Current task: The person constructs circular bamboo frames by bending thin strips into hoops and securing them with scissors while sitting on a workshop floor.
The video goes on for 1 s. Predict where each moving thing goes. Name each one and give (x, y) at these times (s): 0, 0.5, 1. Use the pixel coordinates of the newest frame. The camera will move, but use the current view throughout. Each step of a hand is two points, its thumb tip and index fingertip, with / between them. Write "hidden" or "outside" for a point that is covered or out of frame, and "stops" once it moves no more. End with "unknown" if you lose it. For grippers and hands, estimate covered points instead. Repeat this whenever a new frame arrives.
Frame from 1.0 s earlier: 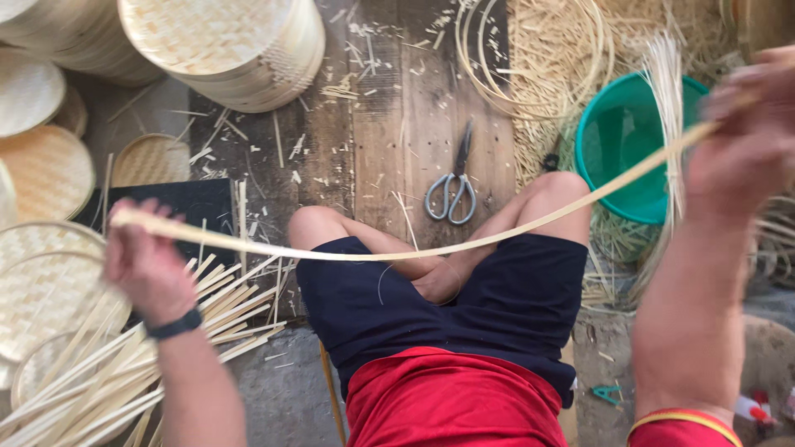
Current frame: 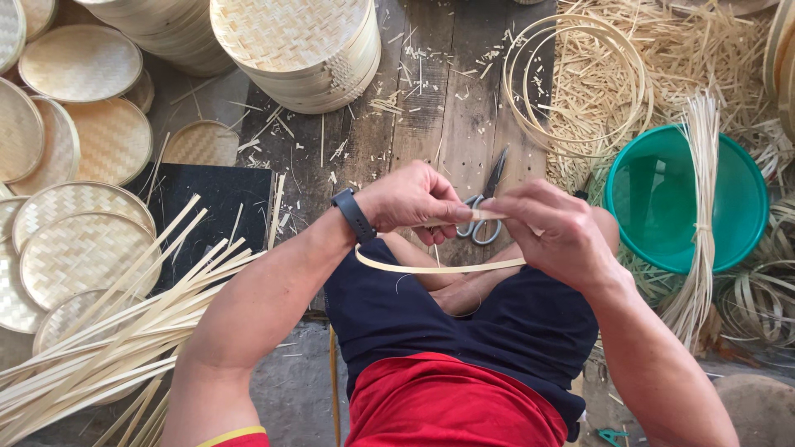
left hand: (468, 213)/(462, 221) (432, 231)/(432, 251) (358, 223)/(362, 231)
right hand: (504, 218)/(489, 205) (492, 245)/(515, 202) (539, 221)/(543, 210)

